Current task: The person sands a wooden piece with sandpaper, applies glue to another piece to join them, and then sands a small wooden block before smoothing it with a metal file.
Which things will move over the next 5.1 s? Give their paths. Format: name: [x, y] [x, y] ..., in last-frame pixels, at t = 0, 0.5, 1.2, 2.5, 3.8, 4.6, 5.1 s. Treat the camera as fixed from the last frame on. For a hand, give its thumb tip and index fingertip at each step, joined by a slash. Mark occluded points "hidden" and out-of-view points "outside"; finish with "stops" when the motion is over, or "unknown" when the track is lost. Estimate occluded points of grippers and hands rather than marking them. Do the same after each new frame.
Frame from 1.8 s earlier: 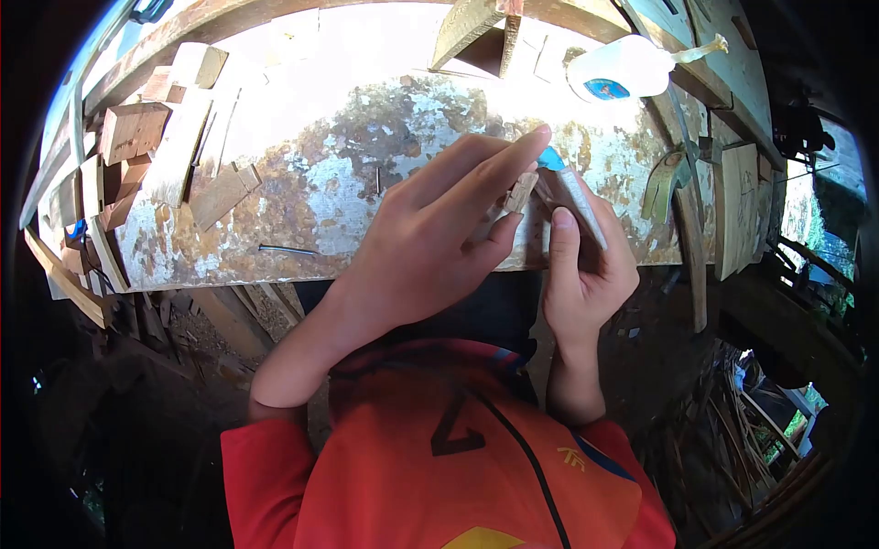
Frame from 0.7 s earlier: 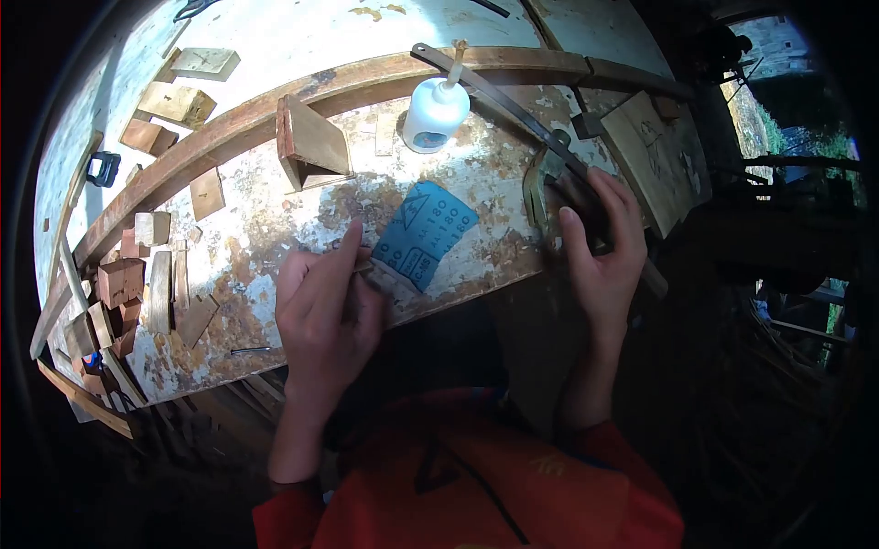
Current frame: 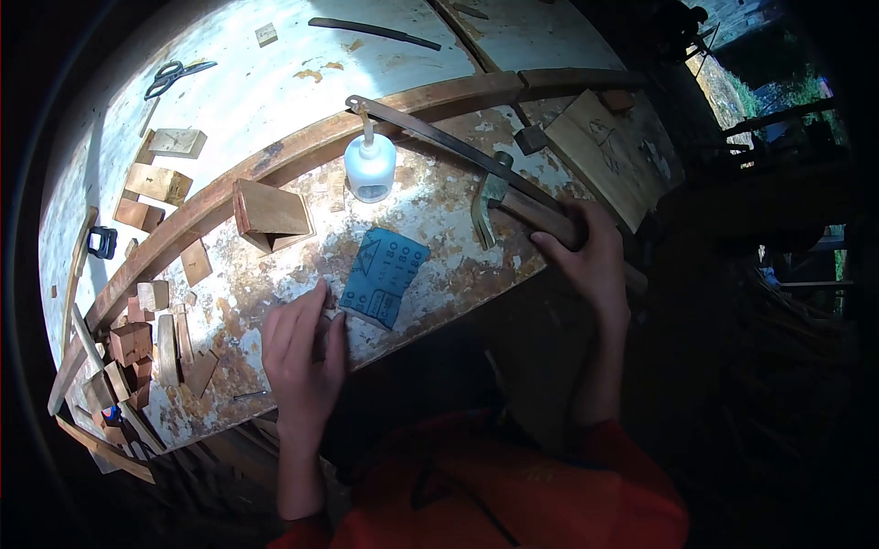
small wooden block: hidden hidden [314, 356] [321, 363] [289, 354] [295, 366] [300, 362]
long flat metal file blade: [464, 148] [464, 154] [441, 146] [354, 246] [312, 303] [304, 314] [288, 336]
left hand: [333, 317]/[325, 286] [340, 320]/[334, 293] [330, 345]/[309, 304] [325, 386]/[284, 332] [298, 359]/[279, 335] [313, 374]/[264, 328] [309, 378]/[281, 356]
right hand: [543, 236]/[568, 205] [619, 204]/[646, 171] [551, 192]/[565, 188] [422, 396]/[404, 390] [392, 387]/[373, 375] [397, 392]/[382, 379] [393, 395]/[375, 377]

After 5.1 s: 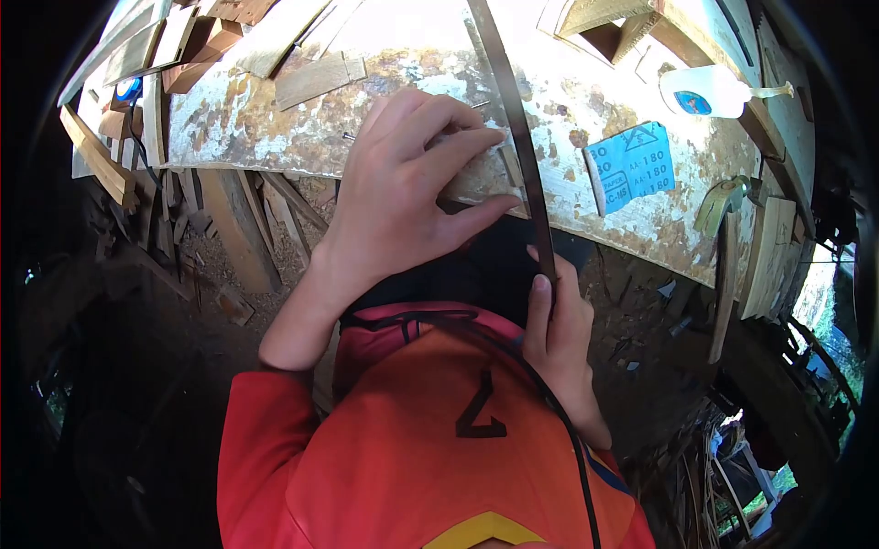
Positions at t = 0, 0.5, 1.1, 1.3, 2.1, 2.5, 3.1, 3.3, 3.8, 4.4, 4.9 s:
long flat metal file blade: [519, 126] [512, 129] [531, 136] [529, 140] [530, 143] [522, 141] [528, 143] [519, 142] [522, 146] [539, 142] [811, 212]
left hand: [491, 191]/[501, 139] [493, 189]/[508, 141] [510, 196]/[503, 156] [509, 197]/[500, 159] [511, 195]/[503, 165] [508, 195]/[504, 164] [509, 196]/[505, 164] [510, 197]/[505, 165] [509, 196]/[507, 163] [507, 194]/[507, 161] [500, 205]/[505, 151]
right hand: [540, 279]/[538, 246] [539, 280]/[538, 246] [544, 279]/[543, 246] [544, 279]/[544, 247] [548, 280]/[543, 255] [546, 280]/[541, 256] [549, 281]/[543, 259] [548, 281]/[542, 258] [547, 285]/[542, 262] [561, 279]/[554, 255] [706, 306]/[710, 271]

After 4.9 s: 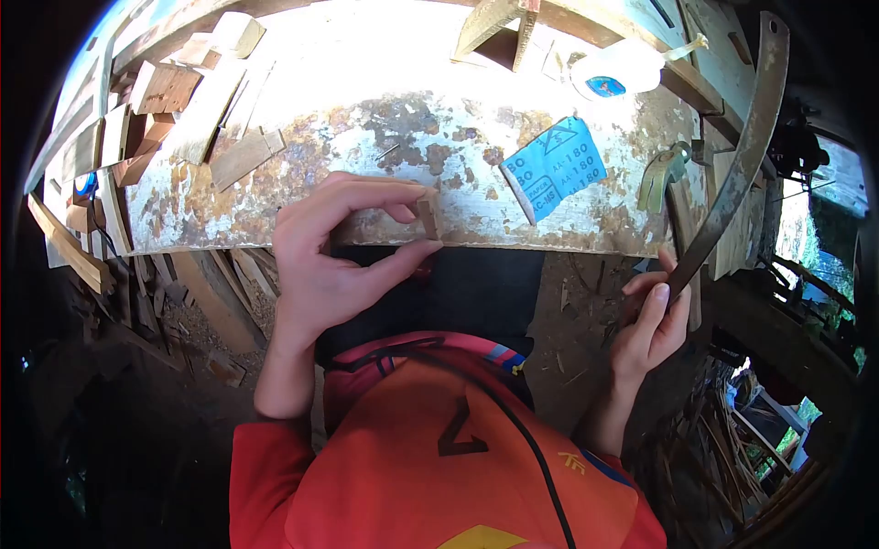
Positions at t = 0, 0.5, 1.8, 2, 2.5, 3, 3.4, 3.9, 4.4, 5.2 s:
blue-backed sandpaper: [554, 167] [554, 167] [471, 193] [476, 159] [481, 182] [451, 191] [458, 152] [449, 144] [451, 151] [449, 140]
small wooden block: [429, 218] [176, 204] [452, 173] [451, 182] [450, 204] [407, 184] [406, 194] [424, 186] [442, 184] hidden
long flat metal file blade: [746, 165] [693, 131] [743, 162] stops
left hand: [422, 243]/[411, 194] [181, 242]/[172, 180] [461, 203]/[467, 156] [468, 217]/[477, 180] [456, 225]/[451, 196] [428, 200]/[418, 167] [414, 219]/[422, 174] [402, 207]/[419, 150] [414, 214]/[417, 145] [436, 219]/[425, 133]
right hand: [661, 283]/[659, 248] [693, 237]/[719, 218] [475, 263]/[495, 171] [486, 240]/[497, 154] [491, 198]/[486, 167] [471, 210]/[474, 182] [434, 213]/[428, 178] [442, 202]/[446, 175] [446, 192]/[465, 172] [448, 193]/[455, 174]

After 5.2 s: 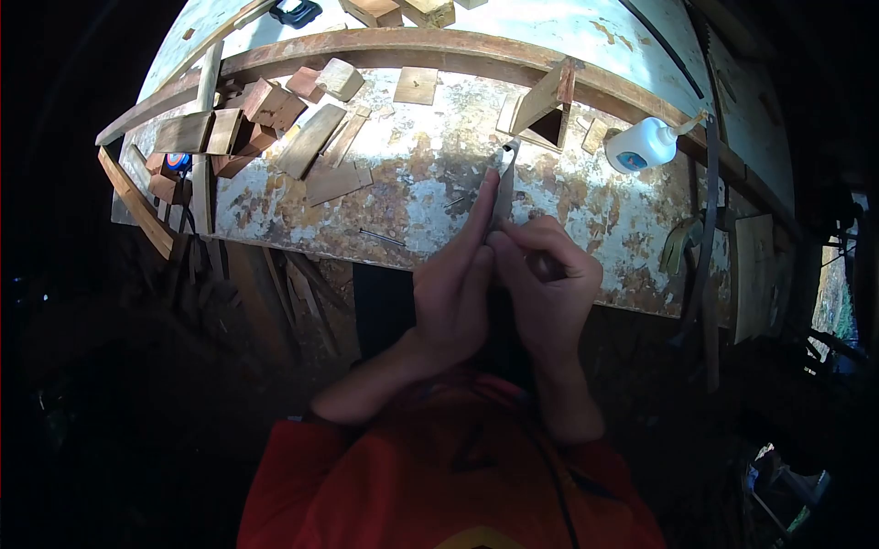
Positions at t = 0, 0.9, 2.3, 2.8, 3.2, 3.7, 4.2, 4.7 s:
blue-backed sandpaper: [503, 199] [524, 199] [527, 221] [520, 211] stops
small wooden block: hidden [518, 227] hidden hidden hidden hidden hidden [504, 240]
left hand: [486, 256]/[485, 191] [494, 259]/[499, 194] [480, 256]/[498, 200] [479, 261]/[495, 204] [477, 260]/[494, 207] [473, 258]/[492, 205] [466, 261]/[488, 207] [470, 262]/[487, 210]
right hand: [497, 239]/[504, 224] [509, 243]/[519, 226] [504, 246]/[515, 235] [497, 250]/[509, 241] [502, 245]/[513, 235] [499, 249]/[512, 239] [492, 260]/[504, 248] [498, 253]/[515, 240]

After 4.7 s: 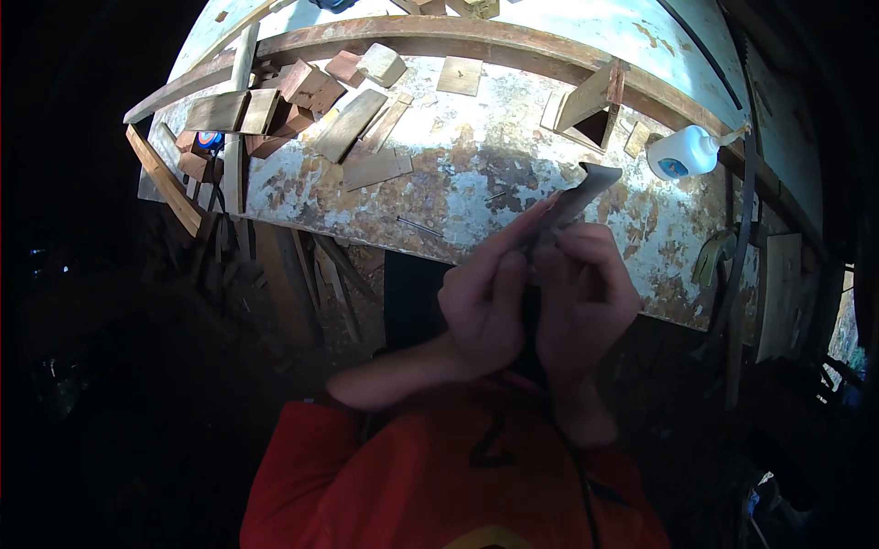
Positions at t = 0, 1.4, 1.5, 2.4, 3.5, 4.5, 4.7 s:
blue-backed sandpaper: [567, 206] [590, 206] [595, 205] [582, 214] [569, 139] [544, 200] [538, 202]
small wooden block: [547, 239] [564, 246] [562, 248] [549, 257] hidden [544, 235] [535, 236]
left hand: [513, 259]/[532, 206] [534, 271]/[552, 213] [540, 262]/[557, 201] [522, 272]/[545, 208] [517, 198]/[520, 151] [506, 217]/[519, 198] [513, 229]/[516, 204]
right hand: [539, 252]/[558, 239] [549, 257]/[571, 245] [542, 262]/[562, 251] [542, 269]/[559, 258] [543, 193]/[559, 173] [551, 259]/[564, 222] [550, 260]/[560, 223]

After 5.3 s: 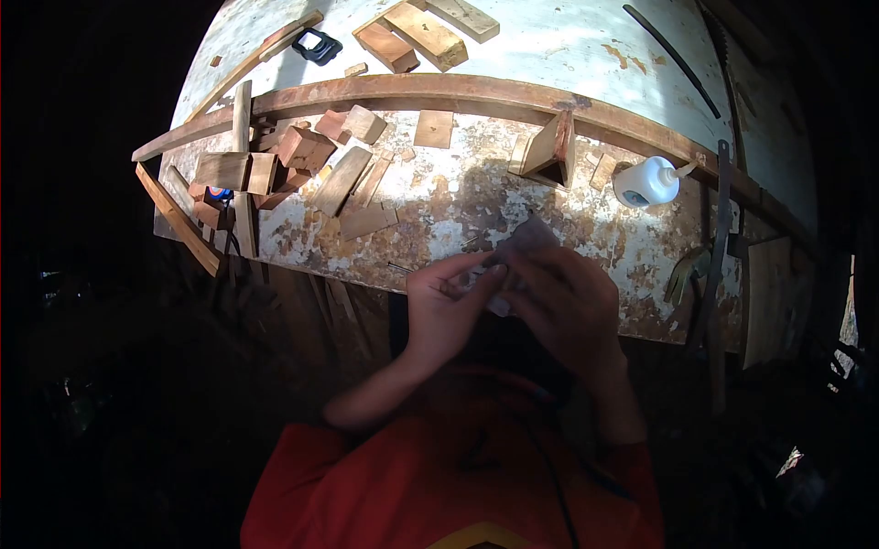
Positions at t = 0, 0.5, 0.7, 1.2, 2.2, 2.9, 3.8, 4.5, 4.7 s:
blue-backed sandpaper: [516, 247] [522, 241] [522, 241] [518, 235] [527, 241] [518, 233] [483, 245] [494, 244] [496, 242]
small wooden block: [508, 279] [514, 271] [516, 273] [507, 267] [507, 273] [504, 269] [492, 270] stops
left hand: [497, 275]/[499, 253] [503, 274]/[504, 255] [503, 273]/[505, 257] [482, 273]/[497, 250] [488, 275]/[501, 246] [484, 277]/[496, 242] [465, 254]/[484, 265] [468, 269]/[482, 235] [471, 264]/[484, 228]
right hand: [516, 292]/[519, 267] [515, 287]/[524, 259] [518, 284]/[526, 260] [510, 282]/[519, 266] [504, 293]/[514, 277] [501, 290]/[511, 273] [493, 286]/[501, 272] stops

